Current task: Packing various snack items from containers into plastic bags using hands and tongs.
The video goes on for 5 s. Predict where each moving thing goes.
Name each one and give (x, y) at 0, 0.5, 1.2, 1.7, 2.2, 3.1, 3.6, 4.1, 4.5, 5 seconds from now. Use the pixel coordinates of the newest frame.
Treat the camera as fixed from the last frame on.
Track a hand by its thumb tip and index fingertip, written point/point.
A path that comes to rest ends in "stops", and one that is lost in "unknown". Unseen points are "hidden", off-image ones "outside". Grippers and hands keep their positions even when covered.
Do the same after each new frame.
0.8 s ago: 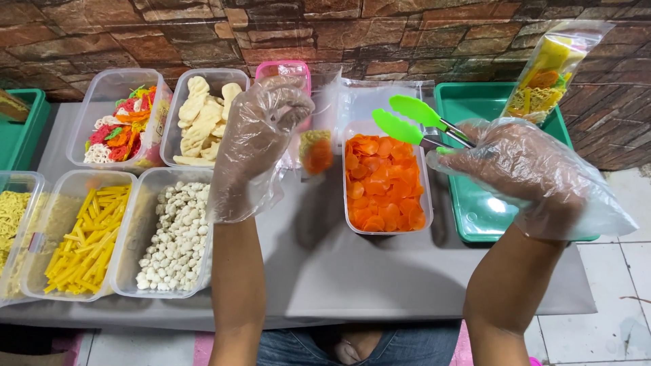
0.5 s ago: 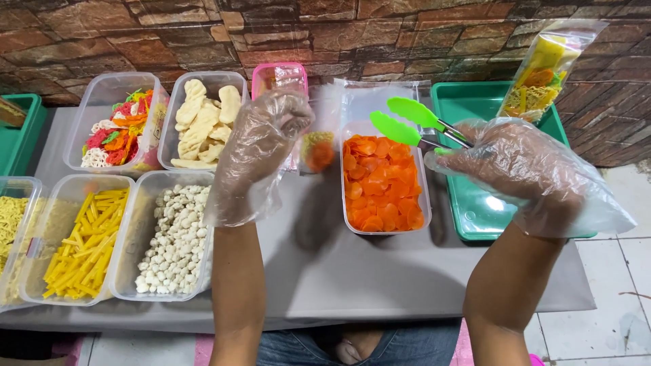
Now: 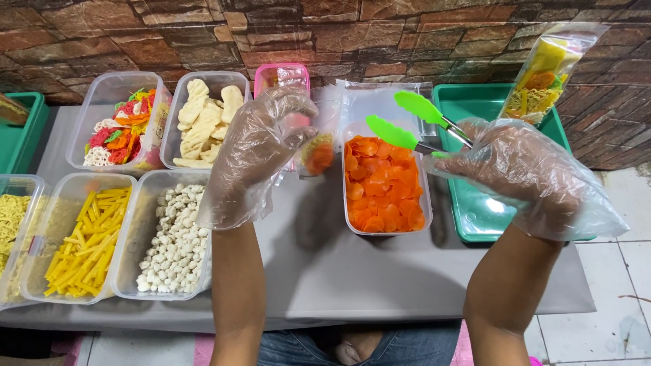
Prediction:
green-tipped metal tongs: (439, 138) (458, 141) (503, 196) (496, 201) (499, 210) stops
clear plastic bag partly filled with noodles and orange crackers: (320, 134) (311, 142) (309, 144) (310, 142) (314, 139) (348, 138) (375, 128) (373, 136) stops
clear container of orange crackers: (386, 183) (386, 183) (386, 183) (386, 183) (383, 184) (390, 228) (378, 231) (362, 225) (335, 217) (299, 200)
left hand: (312, 135)/(313, 104) (301, 128)/(297, 113) (297, 131)/(297, 117) (296, 128)/(298, 126) (315, 121)/(299, 123) (307, 104)/(325, 108) (351, 95)/(356, 101) (358, 111)/(354, 76) (332, 127)/(316, 115) (276, 216)/(289, 217)
right hand: (452, 172)/(434, 159) (446, 165)/(475, 151) (483, 203)/(525, 216) (480, 203)/(523, 226) (415, 197)/(418, 192) (440, 244)/(427, 252) (428, 245)/(412, 245) (406, 240)/(401, 240) (374, 238)/(375, 234) (339, 212)/(338, 217)

